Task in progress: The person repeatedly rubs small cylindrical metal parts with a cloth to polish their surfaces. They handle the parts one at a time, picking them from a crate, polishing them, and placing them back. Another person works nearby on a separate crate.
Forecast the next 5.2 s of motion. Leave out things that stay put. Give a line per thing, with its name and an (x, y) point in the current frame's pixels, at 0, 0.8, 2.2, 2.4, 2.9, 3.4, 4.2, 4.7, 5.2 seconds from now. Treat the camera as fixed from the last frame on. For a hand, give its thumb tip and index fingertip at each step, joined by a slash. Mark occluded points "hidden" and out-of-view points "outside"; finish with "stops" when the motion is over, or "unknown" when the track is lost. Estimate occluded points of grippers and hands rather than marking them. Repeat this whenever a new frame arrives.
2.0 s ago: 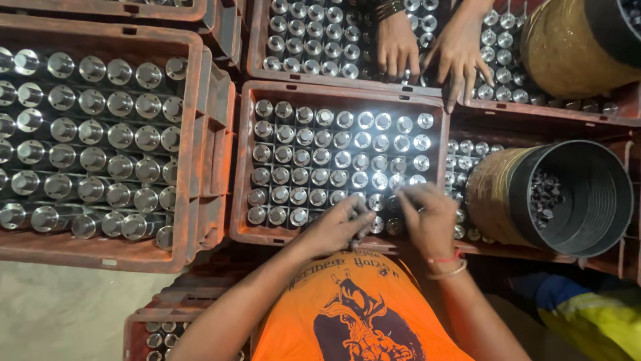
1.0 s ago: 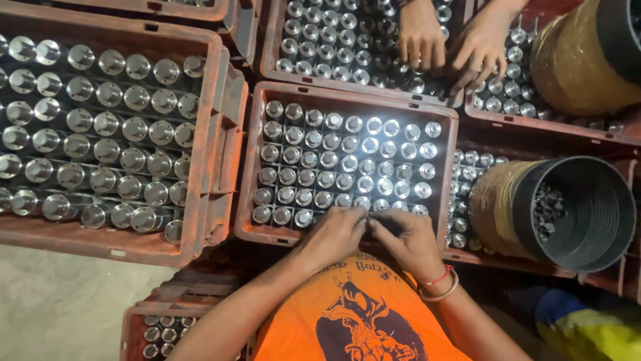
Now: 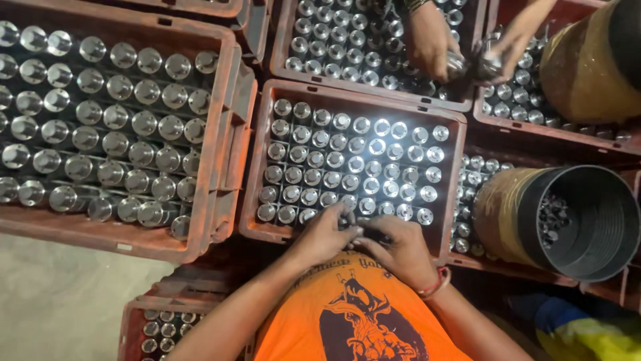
handful of small dark metal inserts: (348, 219) (333, 227) (354, 224) (354, 225) (347, 220) (352, 221) (362, 222) (379, 216) (360, 224)
left hand: (359, 231)/(351, 227) (332, 210)/(342, 212) (356, 205)/(360, 227) (358, 214)/(358, 225) (362, 221)/(360, 226) (372, 227)/(359, 230) (361, 223)/(370, 220) (377, 226)/(378, 204) (362, 229)/(366, 226)
right hand: (363, 243)/(367, 223) (372, 233)/(369, 223) (390, 226)/(389, 211) (394, 240)/(391, 231) (398, 257)/(394, 248) (391, 260)/(386, 248) (410, 223)/(413, 220) (393, 225)/(393, 216) (443, 125)/(446, 132)

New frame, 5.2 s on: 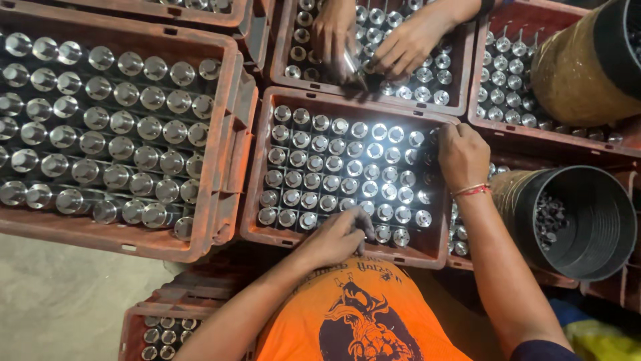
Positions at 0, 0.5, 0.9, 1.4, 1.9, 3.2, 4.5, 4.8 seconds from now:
handful of small dark metal inserts: (361, 226) (353, 212) (370, 212) (355, 209) (363, 204) (385, 215) (404, 217) (379, 207)
left hand: (362, 231)/(366, 228) (367, 215)/(366, 220) (372, 216)/(371, 209) (359, 217)/(363, 206) (374, 211)/(371, 175) (387, 217)/(383, 208) (403, 224)/(401, 208) (381, 218)/(380, 211)
right hand: (439, 127)/(442, 134) (430, 156)/(430, 149) (389, 209)/(390, 204) (432, 159)/(434, 158) (397, 208)/(398, 183) (402, 218)/(397, 214) (417, 223)/(415, 218) (426, 226)/(424, 213)

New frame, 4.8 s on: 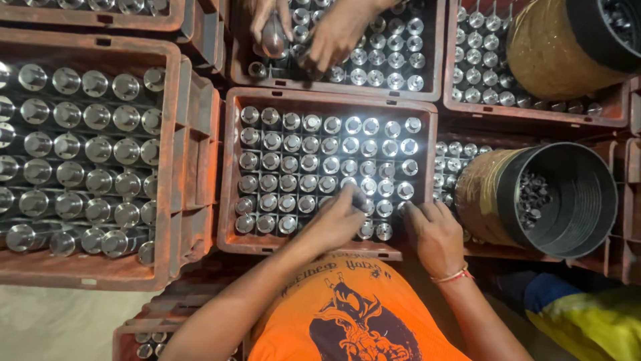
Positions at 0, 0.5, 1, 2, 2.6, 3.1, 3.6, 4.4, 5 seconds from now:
mallet with pale yellow cylindrical head: hidden hidden hidden hidden hidden hidden (341, 199) (266, 170) (254, 117)
handful of small dark metal inserts: (359, 204) (369, 212) (347, 207) hidden hidden hidden hidden hidden hidden
left hand: (361, 215)/(360, 207) (365, 220)/(364, 206) (357, 208)/(351, 204) (547, 211)/(551, 205) (576, 229)/(615, 213) (219, 183)/(196, 171) (145, 181)/(87, 179) (135, 197)/(87, 184) (135, 200)/(83, 186)
right hand: (408, 219)/(405, 207) (398, 229)/(396, 215) (386, 238)/(390, 231) (394, 258)/(389, 240) (509, 297)/(501, 281) (523, 170)/(530, 176) (350, 215)/(341, 164) (250, 186)/(247, 151) (248, 135)/(231, 103)

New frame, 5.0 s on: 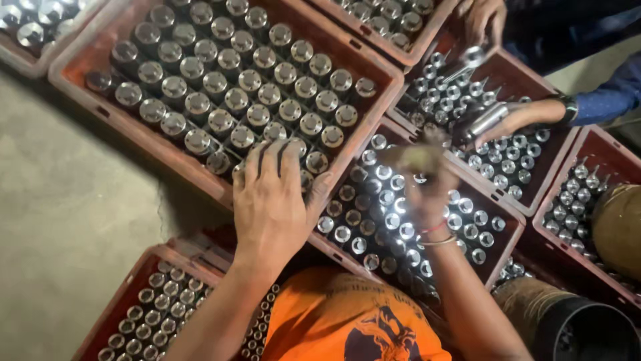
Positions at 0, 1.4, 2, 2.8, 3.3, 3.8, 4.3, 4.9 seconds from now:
mallet with pale yellow cylindrical head: (418, 159) (415, 183) (389, 222) (406, 226) (428, 171) (445, 162) (434, 168) (448, 156)
left hand: (326, 175)/(294, 143) (325, 180)/(294, 143) (324, 184)/(294, 148) (324, 183)/(294, 149) (339, 197)/(313, 156) stops
right hand: (395, 167)/(414, 142) (396, 195)/(412, 165) (368, 228)/(373, 204) (396, 236)/(401, 211) (430, 174)/(467, 148) (447, 160)/(495, 134) (421, 169)/(465, 144) (423, 168)/(438, 134)

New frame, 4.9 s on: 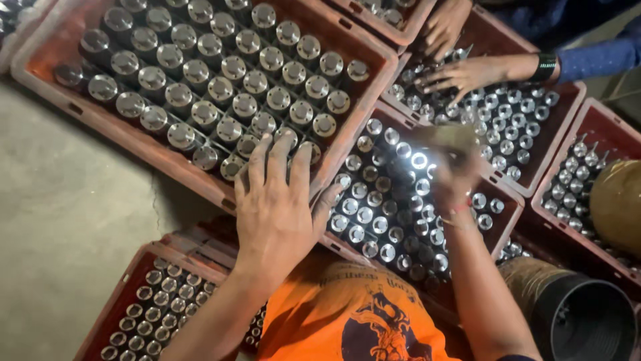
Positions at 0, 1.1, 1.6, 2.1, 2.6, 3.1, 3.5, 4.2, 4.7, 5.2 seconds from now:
mallet with pale yellow cylindrical head: (447, 139) (377, 222) (397, 260) (444, 218) (454, 186) (450, 159) (476, 187) (439, 230) (410, 285) (437, 272)
right hand: (420, 153)/(436, 117) (388, 228)/(396, 203) (383, 269)/(385, 243) (423, 221)/(431, 201) (439, 194)/(466, 168) (450, 167)/(462, 150) (456, 196)/(469, 163) (432, 236)/(445, 215) (414, 289)/(412, 274) (445, 277)/(459, 254)

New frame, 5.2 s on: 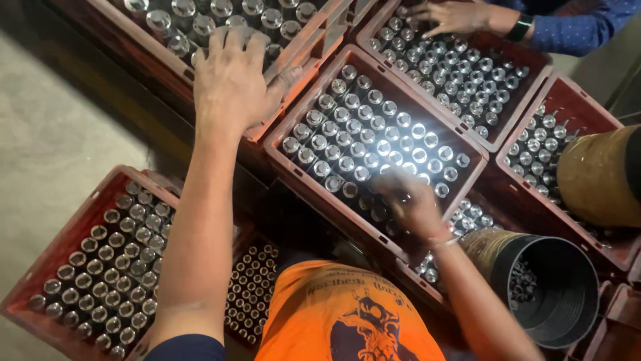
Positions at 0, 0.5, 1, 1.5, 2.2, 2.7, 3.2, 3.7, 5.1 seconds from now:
mallet with pale yellow cylindrical head: (389, 186) (448, 141) (469, 116) (480, 130) (421, 182) (398, 216) (453, 210) (483, 213) (609, 322)
left hand: (292, 74)/(259, 40) (294, 73)/(259, 43) (288, 80)/(262, 44) (288, 75)/(260, 42) (288, 85)/(262, 46) (289, 77)/(261, 42) (287, 79)/(262, 43) (279, 81)/(260, 45) (540, 263)/(553, 258)
right hand: (397, 195)/(409, 164) (427, 151)/(425, 136) (451, 120)/(486, 84) (467, 123)/(498, 92) (424, 185)/(430, 160) (407, 220)/(414, 195) (432, 225)/(429, 208) (467, 221)/(497, 201) (587, 307)/outside

